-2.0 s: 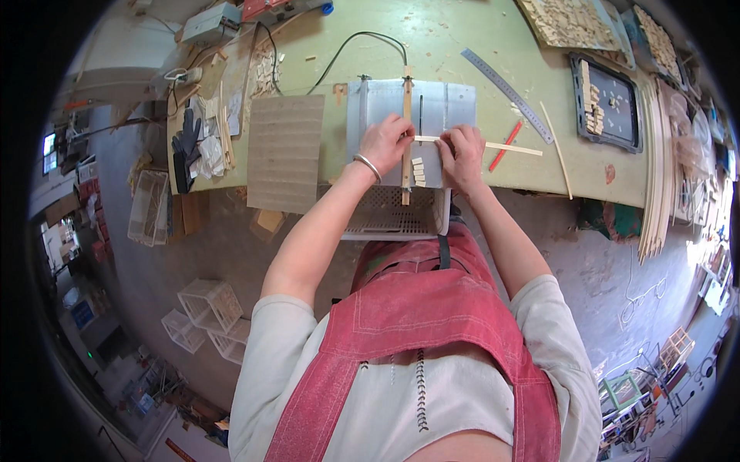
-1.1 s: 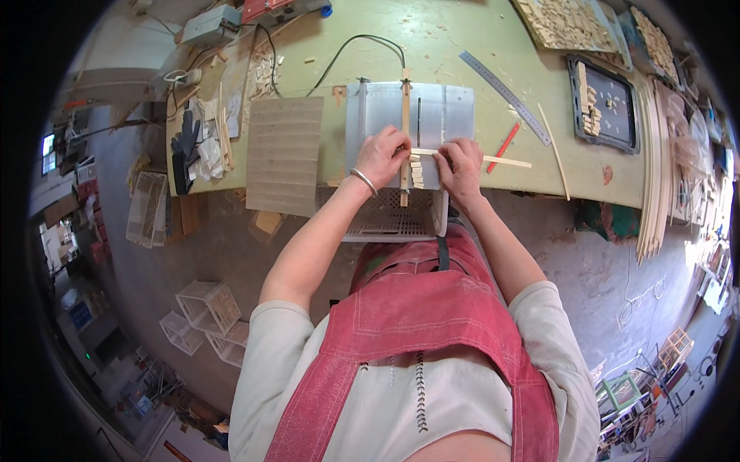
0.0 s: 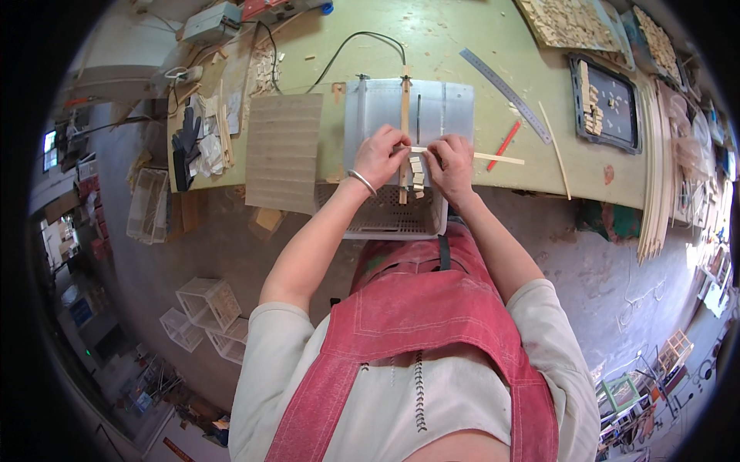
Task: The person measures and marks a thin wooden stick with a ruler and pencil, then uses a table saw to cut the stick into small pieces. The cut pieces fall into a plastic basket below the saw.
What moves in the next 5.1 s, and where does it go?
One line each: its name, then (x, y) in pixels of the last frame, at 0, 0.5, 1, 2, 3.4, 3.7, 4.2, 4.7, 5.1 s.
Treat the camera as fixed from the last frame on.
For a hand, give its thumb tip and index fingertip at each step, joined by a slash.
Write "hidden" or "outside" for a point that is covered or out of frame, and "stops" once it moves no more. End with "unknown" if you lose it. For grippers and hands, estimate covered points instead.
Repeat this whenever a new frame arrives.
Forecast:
thin wooden stick: (468, 155) (468, 150) (470, 140) (464, 146) (459, 142) (461, 139) (456, 154) (455, 140) (456, 151)
left hand: (408, 151)/(407, 147) (405, 144)/(405, 141) (407, 134)/(405, 131) (407, 141)/(405, 136) (407, 137)/(405, 134) (407, 134)/(406, 131) (407, 147)/(404, 144) (407, 135)/(405, 131) (404, 147)/(404, 144)
right hand: (426, 154)/(430, 150) (437, 150)/(443, 147) (439, 138)/(445, 136) (435, 146)/(440, 143) (437, 143)/(442, 140) (439, 138)/(444, 135) (436, 155)/(441, 151) (436, 141)/(441, 137) (433, 150)/(438, 146)

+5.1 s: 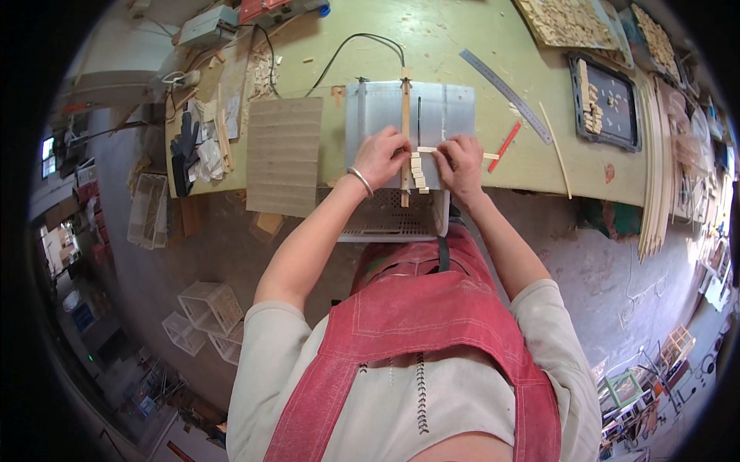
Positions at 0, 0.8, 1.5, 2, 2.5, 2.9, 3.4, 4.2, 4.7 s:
thin wooden stick: (458, 152) (453, 142) (447, 153) (445, 142) (442, 151) (437, 151) (436, 138) (432, 151) (433, 136)
left hand: (406, 150)/(405, 147) (408, 139)/(407, 135) (408, 148)/(407, 145) (407, 140)/(406, 137) (408, 153)/(408, 148) (409, 149)/(407, 146) (408, 136)/(407, 133) (410, 150)/(409, 147) (408, 135)/(407, 131)

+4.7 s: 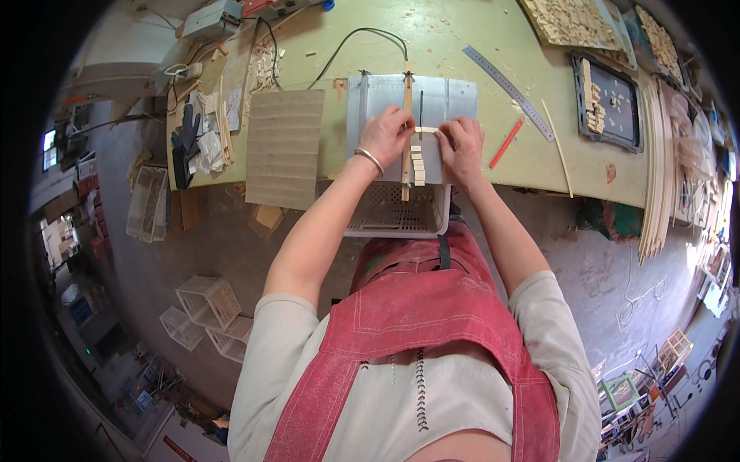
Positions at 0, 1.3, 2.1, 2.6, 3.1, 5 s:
thin wooden stick: (435, 131) (433, 136) (426, 145) (427, 142) (429, 127) (423, 144)
right hand: (438, 134)/(443, 130) (438, 140)/(442, 137) (430, 150)/(435, 146) (434, 146)/(439, 143) (436, 134)/(441, 130) (427, 150)/(428, 145)

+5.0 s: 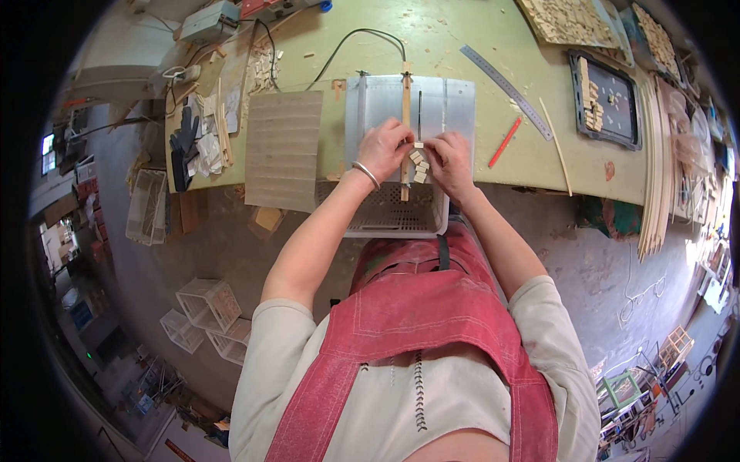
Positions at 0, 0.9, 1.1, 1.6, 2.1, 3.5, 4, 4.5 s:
thin wooden stick: (421, 144) (426, 130) (440, 111) (446, 101) hidden hidden hidden hidden
left hand: (409, 144)/(407, 139) (409, 129)/(407, 125) (408, 132)/(407, 128) (390, 209)/(387, 208) (385, 188)/(371, 179) (352, 223)/(330, 203) (355, 251)/(340, 240) (390, 271)/(398, 250)
right hand: (425, 150)/(426, 146) (426, 130)/(428, 128) (440, 116)/(443, 112) (486, 184)/(487, 179) (487, 207)/(488, 200) (420, 199)/(425, 192) (499, 209)/(500, 209) (485, 230)/(482, 226)

